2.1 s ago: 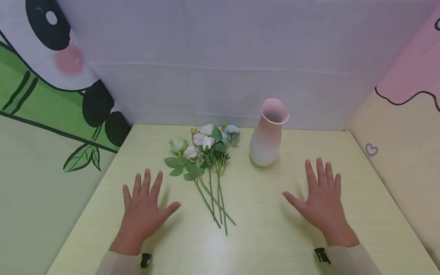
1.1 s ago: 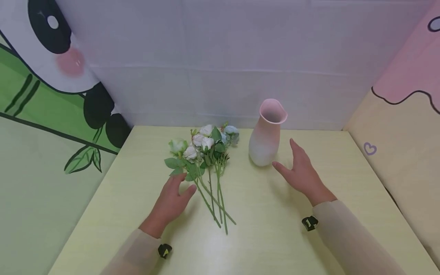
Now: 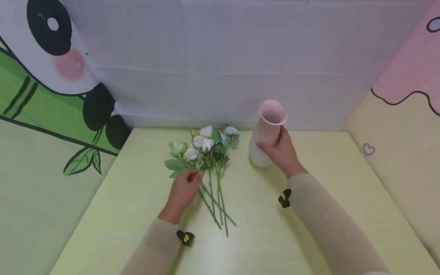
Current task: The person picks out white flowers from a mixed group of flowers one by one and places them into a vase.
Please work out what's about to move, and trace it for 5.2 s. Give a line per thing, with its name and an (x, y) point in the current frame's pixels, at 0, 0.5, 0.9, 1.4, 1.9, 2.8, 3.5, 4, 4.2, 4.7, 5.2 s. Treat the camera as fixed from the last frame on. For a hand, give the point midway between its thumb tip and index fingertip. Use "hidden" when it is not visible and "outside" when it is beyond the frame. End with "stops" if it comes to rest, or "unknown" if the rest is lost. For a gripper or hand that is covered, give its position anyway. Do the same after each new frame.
single white rose with dark stem: (209, 162) (209, 162) (209, 162) (209, 162) (209, 162) (208, 155) (218, 140) (235, 128) (240, 131) (233, 118) (232, 87)
left hand: (196, 172) (199, 172) (203, 175) (204, 174) (205, 178) (202, 170) (214, 154) (229, 140) (235, 143) (230, 128) (230, 100)

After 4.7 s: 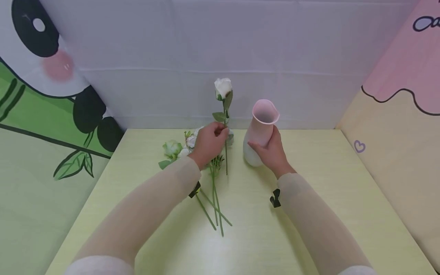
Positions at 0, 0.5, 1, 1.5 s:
single white rose with dark stem: (225, 119) (224, 88) (228, 68) (236, 48)
left hand: (223, 129) (221, 100) (227, 84) (235, 64)

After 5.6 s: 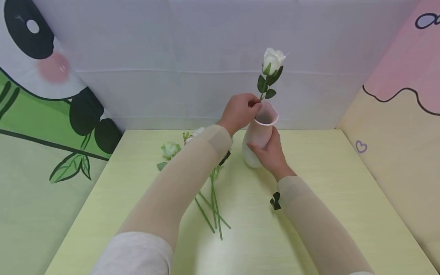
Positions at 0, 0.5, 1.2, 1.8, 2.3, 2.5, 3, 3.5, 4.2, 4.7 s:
single white rose with dark stem: (264, 92) (264, 93) (265, 119) stops
left hand: (255, 106) (256, 108) (252, 105) (237, 97) (217, 106) (205, 113) (190, 132) (179, 151) (184, 168) (188, 179)

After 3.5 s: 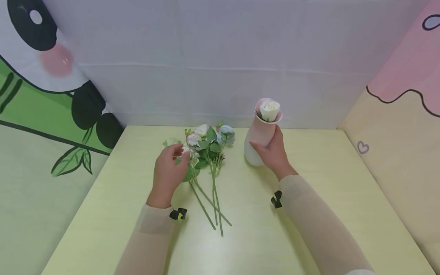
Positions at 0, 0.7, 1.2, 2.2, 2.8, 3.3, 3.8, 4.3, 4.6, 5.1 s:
white multi-bloom flower sprig with green bud: (192, 163) (192, 163) (192, 163) (190, 167) (189, 165) (189, 161) (188, 162) (188, 163) (192, 158) (188, 145)
left hand: (181, 148) (186, 165) (189, 176) (188, 178) (187, 172) (186, 160) (190, 163) (189, 162) (194, 162) (196, 160)

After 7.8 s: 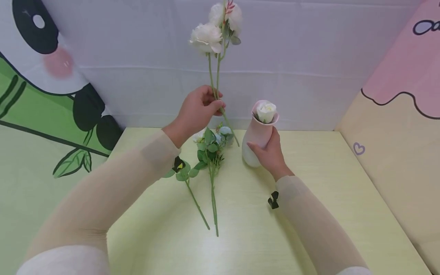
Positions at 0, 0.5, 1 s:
white multi-bloom flower sprig with green bud: (217, 76) (221, 56) (219, 23)
left hand: (217, 101) (221, 82) (222, 46)

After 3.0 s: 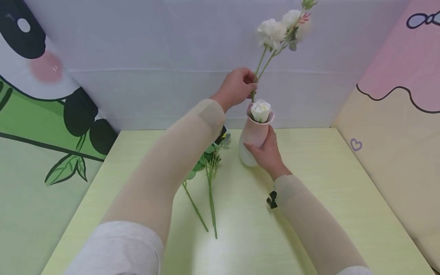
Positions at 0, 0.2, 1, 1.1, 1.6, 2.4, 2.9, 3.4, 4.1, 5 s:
white multi-bloom flower sprig with green bud: (263, 67) (259, 74) (260, 85) (259, 88) (259, 95) stops
left hand: (250, 85) (248, 91) (246, 102) (245, 104) (241, 107) (238, 112) (231, 125) (215, 125) (198, 132) (194, 154)

